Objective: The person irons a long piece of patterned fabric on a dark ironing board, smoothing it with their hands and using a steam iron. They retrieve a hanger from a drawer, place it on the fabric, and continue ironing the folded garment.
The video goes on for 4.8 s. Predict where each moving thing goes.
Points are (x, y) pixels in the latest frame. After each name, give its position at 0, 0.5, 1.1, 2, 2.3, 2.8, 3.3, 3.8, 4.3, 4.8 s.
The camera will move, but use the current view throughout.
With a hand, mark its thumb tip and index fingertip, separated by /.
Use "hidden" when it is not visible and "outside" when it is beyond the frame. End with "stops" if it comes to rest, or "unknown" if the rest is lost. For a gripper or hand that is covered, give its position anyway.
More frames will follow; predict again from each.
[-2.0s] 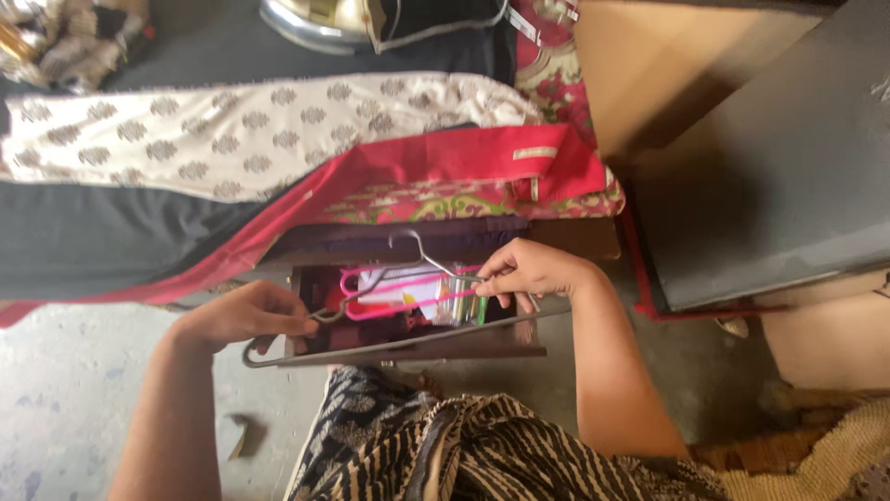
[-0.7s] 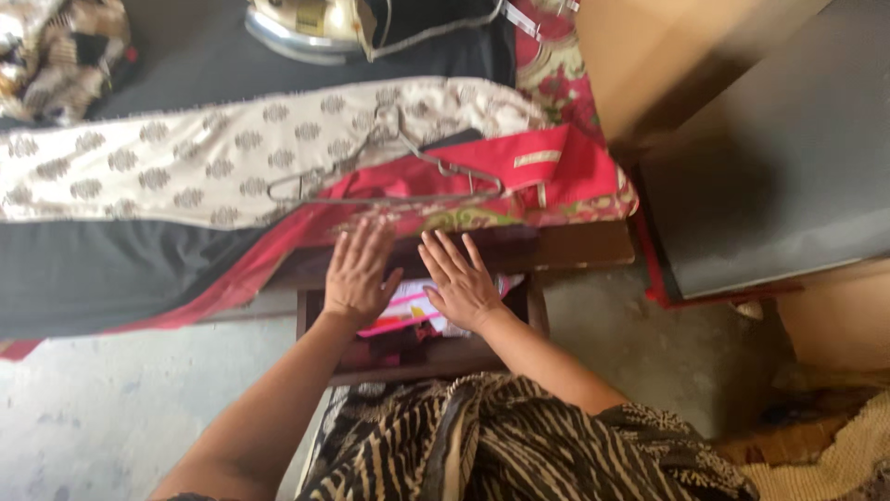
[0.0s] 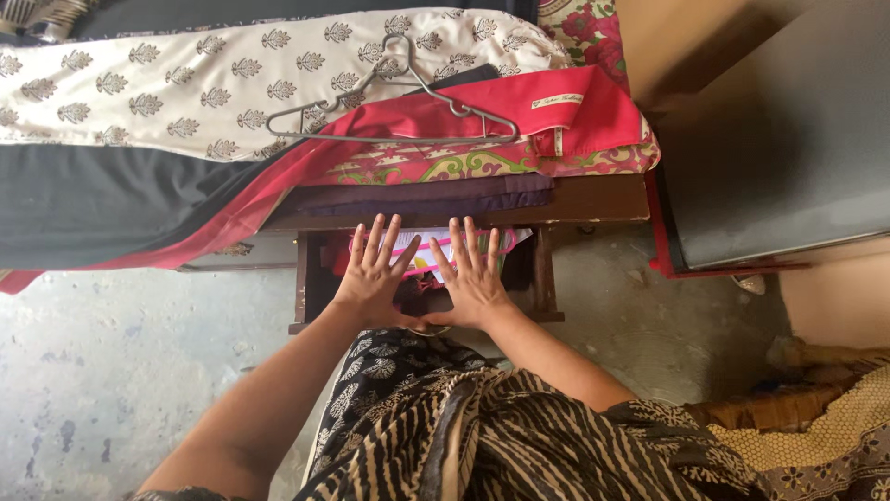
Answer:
dark wooden drawer: (424, 285) (425, 286) (425, 265) (427, 252) (429, 241) (428, 240) (428, 239) (435, 230) (437, 232) (423, 239)
left hand: (422, 330)/(416, 234) (405, 340)/(420, 237) (401, 290)/(418, 224) (388, 258)/(395, 208) (388, 240)/(402, 207) (381, 248)/(395, 209) (350, 239)/(349, 197) (346, 222)/(353, 206) (365, 239)/(361, 206) (313, 252)/(362, 253)
right hand: (425, 324)/(435, 237) (446, 340)/(430, 244) (444, 292)/(436, 233) (477, 251)/(467, 207) (476, 237)/(468, 208) (466, 260)/(470, 206) (510, 235)/(512, 198) (523, 215)/(516, 200) (514, 220)/(516, 192) (559, 227)/(517, 237)

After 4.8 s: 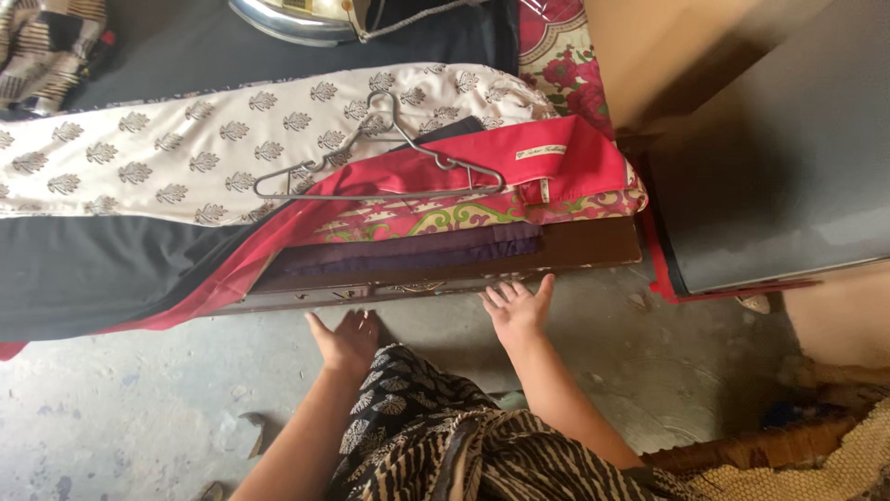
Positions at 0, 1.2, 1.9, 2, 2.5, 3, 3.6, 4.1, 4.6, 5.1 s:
grey clothes hanger: (381, 163) (381, 163) (381, 163) (381, 163) (383, 160) (371, 100) (345, 117) stops
red-bordered floral sheet: (503, 167) (503, 167) (503, 167) (503, 167) (503, 167) (503, 167) (526, 167) (521, 206) (552, 252) (545, 252)
dark grey cover cloth: (125, 264) (125, 264) (125, 264) (125, 264) (125, 264) (125, 264) (125, 264) (212, 249) (242, 256) (235, 251)
left hand: (305, 313)/(356, 306) (340, 245)/(356, 247) (395, 285)/(398, 314) (402, 275)/(390, 290) (370, 205)/(376, 184) (362, 145)/(367, 140) (393, 185)/(374, 155) (414, 217)/(406, 218) (429, 306)/(415, 307) (408, 304)/(398, 296)
right hand: (554, 276)/(513, 282) (492, 244)/(487, 239) (527, 239)/(536, 243) (510, 225)/(518, 224) (481, 207)/(490, 169) (471, 155)/(486, 130) (486, 167)/(486, 140) (534, 209)/(527, 204) (548, 289)/(540, 277) (532, 276)/(532, 278)

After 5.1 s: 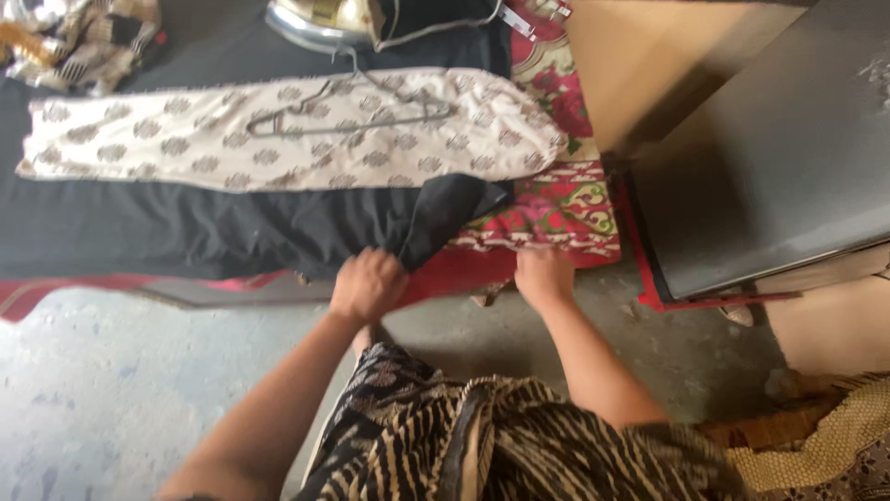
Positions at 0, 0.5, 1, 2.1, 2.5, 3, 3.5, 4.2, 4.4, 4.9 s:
grey clothes hanger: (352, 106) (352, 106) (352, 106) (352, 106) (352, 106) (352, 106) (352, 106) (352, 106) (356, 85) (355, 98)
red-bordered floral sheet: (535, 237) (581, 209) stops
dark grey cover cloth: (243, 227) (252, 225) (256, 237) (259, 242) (272, 237) (249, 227) stops
left hand: (405, 279)/(395, 271) (397, 275)/(399, 247) (419, 292)/(424, 261) (381, 300)/(387, 297) (382, 291)/(374, 267) (332, 199)/(330, 166) (256, 165)/(226, 125) (228, 96)/(201, 63) (226, 94)/(198, 61) (290, 120)/(283, 85)
right hand: (523, 260)/(523, 262) (441, 221)/(415, 206) (496, 276)/(494, 271) (509, 298)/(505, 295) (464, 261)/(483, 264) (429, 179)/(438, 182) (411, 135)/(428, 104) (406, 121)/(431, 94) (409, 121)/(428, 98) (421, 119)/(428, 96)

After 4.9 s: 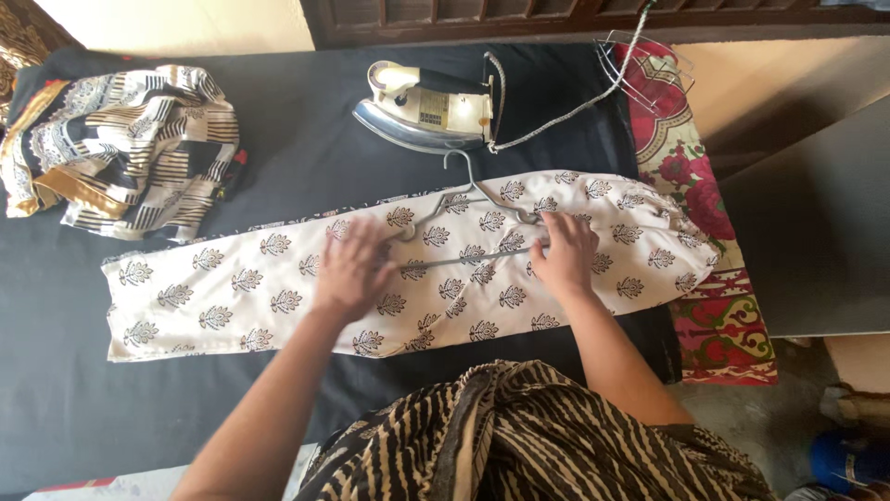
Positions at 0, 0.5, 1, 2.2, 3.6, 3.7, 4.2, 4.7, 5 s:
grey clothes hanger: (463, 230) (461, 235) (433, 212) (419, 246) (434, 254) (433, 256) (452, 248) (489, 250) (511, 247)
white floral-print garment: (414, 276) (414, 276) (414, 276) (414, 276) (368, 277) (368, 279) (366, 281) (369, 278) (364, 266)
left hand: (393, 267)/(379, 224) (396, 273)/(384, 227) (382, 228)/(355, 180) (438, 260)/(428, 247) (451, 269)/(412, 249) (441, 267)/(432, 243) (461, 260)/(435, 267) (434, 241)/(425, 241) (311, 234)/(314, 233)
right hand: (535, 241)/(542, 215) (530, 245)/(532, 233) (513, 248)/(520, 239) (657, 264)/(685, 281) (446, 303)/(454, 280) (444, 298)/(454, 286) (456, 289)/(464, 281) (484, 290)/(496, 292) (497, 287)/(507, 287)

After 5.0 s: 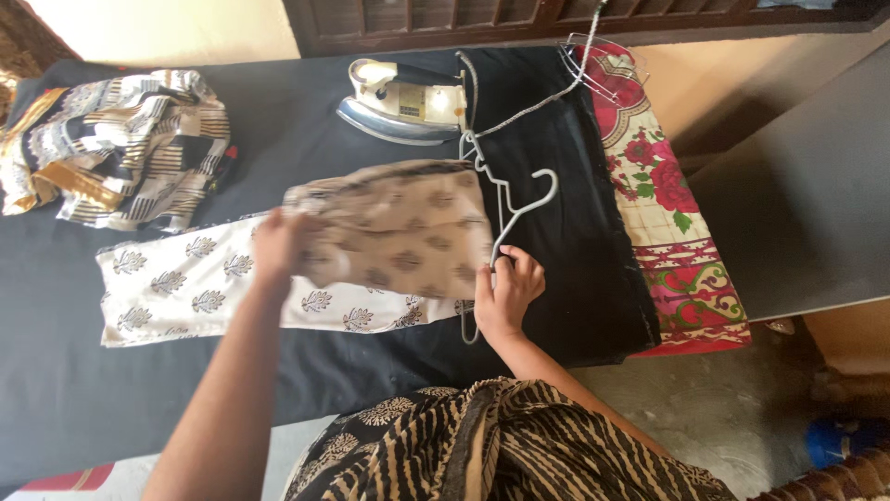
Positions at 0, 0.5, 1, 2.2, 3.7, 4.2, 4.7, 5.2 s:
grey clothes hanger: (494, 230) (476, 239) (471, 242) (538, 216) (580, 228) stops
white floral-print garment: (355, 250) (307, 264) (283, 258) (342, 224) (417, 253) stops
left hand: (303, 220)/(305, 220) (210, 273)/(189, 289) (138, 253)/(100, 267) (198, 229)/(192, 235) (384, 257)/(350, 210) (425, 247)/(409, 199) (409, 265)/(378, 200) (366, 258)/(340, 222)
right hand: (481, 268)/(491, 268) (468, 281)/(475, 283) (476, 280)/(472, 296) (550, 241)/(560, 262) (476, 248)/(494, 202) (436, 240)/(449, 181) (430, 246)/(448, 176) (490, 265)/(518, 218)

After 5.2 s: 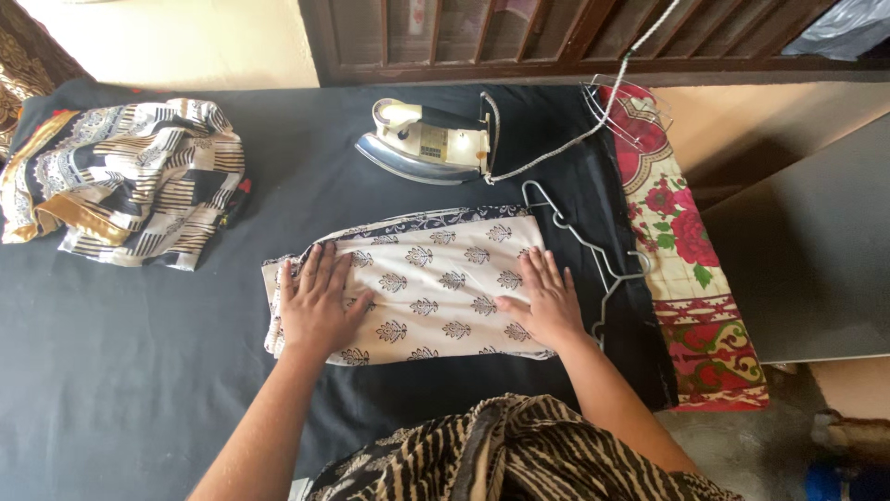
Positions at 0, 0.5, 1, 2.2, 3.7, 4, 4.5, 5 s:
cream and chrome iron: (426, 143) (426, 143) (426, 143) (425, 134) (541, 246) (531, 221) (477, 220) (397, 232)
left hand: (370, 291)/(345, 252) (349, 313)/(324, 270) (348, 289)/(332, 258) (353, 216)/(333, 190) (404, 251)/(403, 242) (394, 253)/(393, 250) (384, 260)/(376, 254) (313, 240)/(306, 240)
right hand: (497, 300)/(526, 251) (501, 312)/(529, 266) (501, 313)/(514, 277) (379, 121)/(400, 92) (535, 195)/(556, 228) (529, 167)/(544, 197) (464, 178)/(483, 204) (373, 191)/(398, 218)

